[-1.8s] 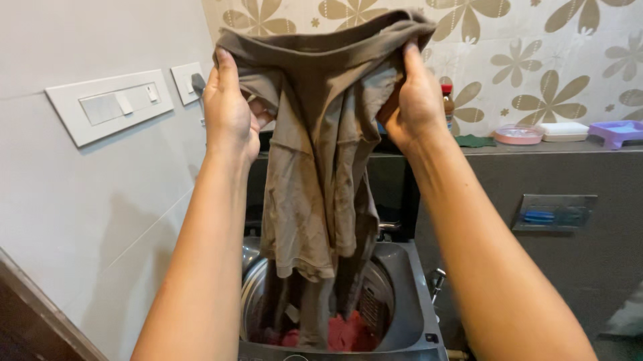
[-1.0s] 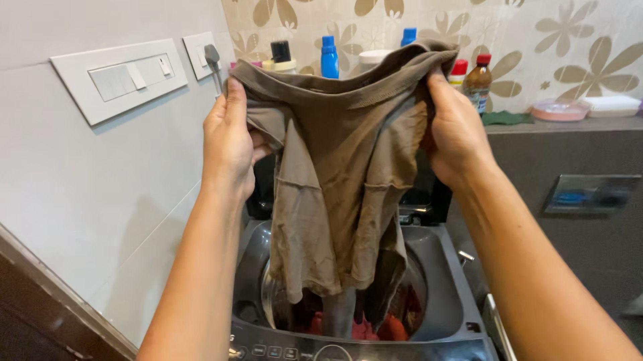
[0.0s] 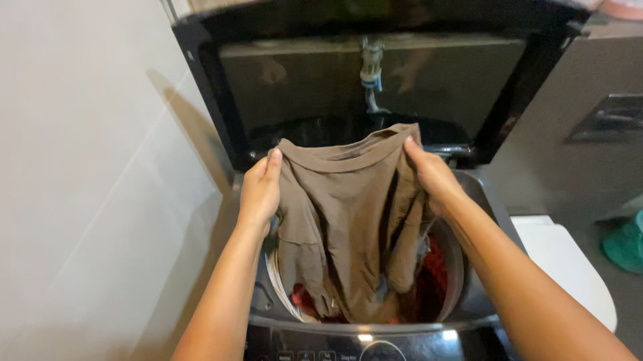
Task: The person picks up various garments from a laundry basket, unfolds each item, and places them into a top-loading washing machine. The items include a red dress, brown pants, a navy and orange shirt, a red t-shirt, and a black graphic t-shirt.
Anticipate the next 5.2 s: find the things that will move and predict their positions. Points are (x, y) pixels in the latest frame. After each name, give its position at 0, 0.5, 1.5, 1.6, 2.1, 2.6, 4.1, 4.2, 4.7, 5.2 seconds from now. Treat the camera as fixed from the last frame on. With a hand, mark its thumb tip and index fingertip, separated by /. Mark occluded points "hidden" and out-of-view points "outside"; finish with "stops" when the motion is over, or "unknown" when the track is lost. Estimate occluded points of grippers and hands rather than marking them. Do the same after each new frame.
brown long-sleeve shirt: (350, 226) (344, 260) (366, 275) (366, 275) (366, 275) (366, 275) (366, 275) hidden hidden hidden
left hand: (277, 150)/(285, 168) (304, 205)/(299, 218) (326, 212)/(321, 210) (330, 210)/(323, 204) (362, 199)/(338, 164) (434, 221)/(412, 174) outside outside outside unknown
right hand: (408, 138)/(388, 152) (372, 194)/(369, 203) (382, 210)/(386, 202) (384, 211)/(387, 201) (412, 213)/(424, 176) (483, 245)/(518, 197) outside outside unknown

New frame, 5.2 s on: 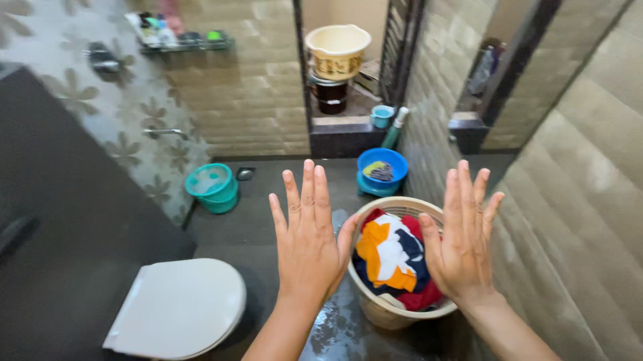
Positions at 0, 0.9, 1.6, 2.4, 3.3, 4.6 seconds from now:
navy shirt with orange and white sleeves: (392, 253) (392, 253) (392, 253) (394, 255) (397, 240) (403, 249)
left hand: (359, 216)/(315, 168) (404, 210)/(384, 177) (404, 237)/(388, 206) (384, 253)/(377, 253) (397, 205)/(383, 189) (382, 222)/(380, 230)
right hand: (424, 215)/(455, 172) (439, 220)/(459, 193) (424, 231)/(438, 207) (414, 255)/(421, 230) (412, 223)/(409, 215) (428, 241)/(445, 222)

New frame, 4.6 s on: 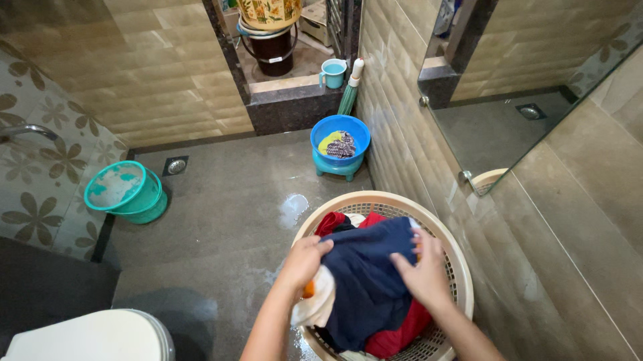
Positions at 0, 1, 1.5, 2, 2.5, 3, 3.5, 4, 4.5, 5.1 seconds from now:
navy shirt with orange and white sleeves: (362, 276) (383, 265) (378, 276) (389, 258) (377, 267) (378, 256) (385, 242) (389, 276) outside hidden
left hand: (330, 244)/(329, 255) (338, 226)/(346, 215) (379, 221)/(385, 212) (325, 213)/(323, 212) (311, 208)/(314, 195) (293, 159)/(288, 155) (278, 94)/(274, 108) (204, 7)/(192, 9) unknown
right hand: (395, 258)/(415, 230) (436, 224)/(420, 225) (407, 225)/(397, 218) (487, 188)/(474, 179) (447, 217)/(447, 198) (457, 189)/(461, 179) (490, 150)/(499, 142) (634, 98)/(588, 75) outside unknown

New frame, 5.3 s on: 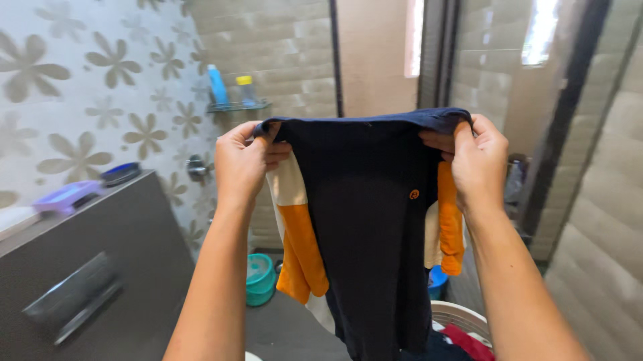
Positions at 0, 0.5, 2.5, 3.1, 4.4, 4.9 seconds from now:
navy shirt with orange and white sleeves: (367, 231) (246, 244) hidden hidden outside outside
left hand: (274, 121)/(279, 130) (72, 117)/(98, 134) unknown
right hand: (462, 117)/(441, 123) (324, 100)/(307, 112) unknown

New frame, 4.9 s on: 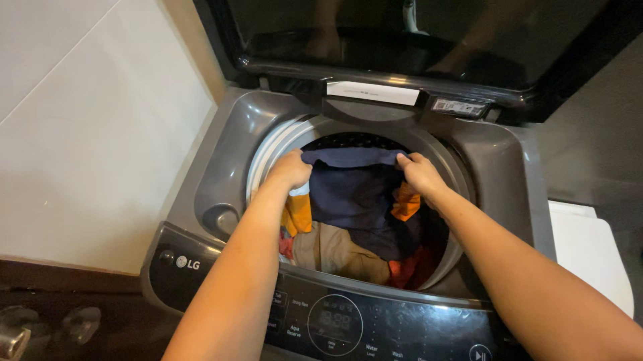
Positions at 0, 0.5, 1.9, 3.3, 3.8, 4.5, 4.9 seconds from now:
navy shirt with orange and white sleeves: (354, 201) (351, 195) (441, 236) (441, 236) (441, 236) hidden hidden
left hand: (309, 165)/(301, 156) (313, 169)/(295, 145) (469, 142)/(436, 54) outside unknown
right hand: (399, 155)/(401, 164) (393, 159)/(411, 150) (541, 194)/(641, 129) outside unknown

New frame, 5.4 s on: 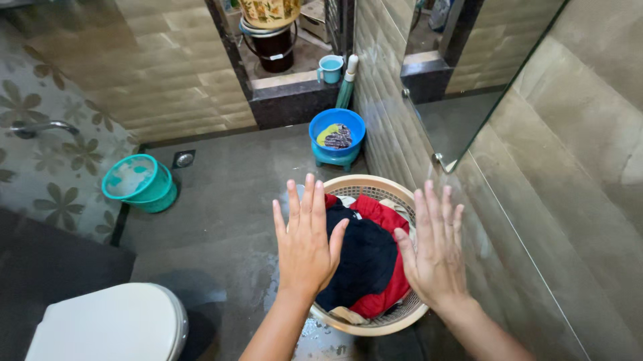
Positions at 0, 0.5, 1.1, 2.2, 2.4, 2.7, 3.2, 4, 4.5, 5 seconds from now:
black graphic t-shirt: (357, 259) (357, 259) (357, 259) (330, 262) (328, 264) (326, 265) (330, 257) (319, 237) (313, 244) (313, 244)
red t-shirt: (390, 256) (390, 256) (390, 256) (390, 256) (390, 256) (390, 256) (390, 256) (368, 258) (365, 238) (343, 236)
left hand: (345, 222)/(316, 184) (333, 235)/(317, 207) (355, 279)/(347, 258) (316, 249)/(310, 257) (303, 256)/(306, 262) (299, 265)/(306, 266) (309, 251)/(318, 251) (310, 244)/(298, 222) (355, 277)/(342, 240) (319, 223)/(331, 220)
right hand: (399, 232)/(421, 190) (383, 238)/(398, 206) (375, 253)/(384, 227) (369, 285)/(363, 250) (360, 289)/(355, 254) (340, 290)/(338, 261) (330, 269)/(321, 261) (377, 294)/(381, 281) (367, 238)/(371, 241) (372, 243)/(366, 227)

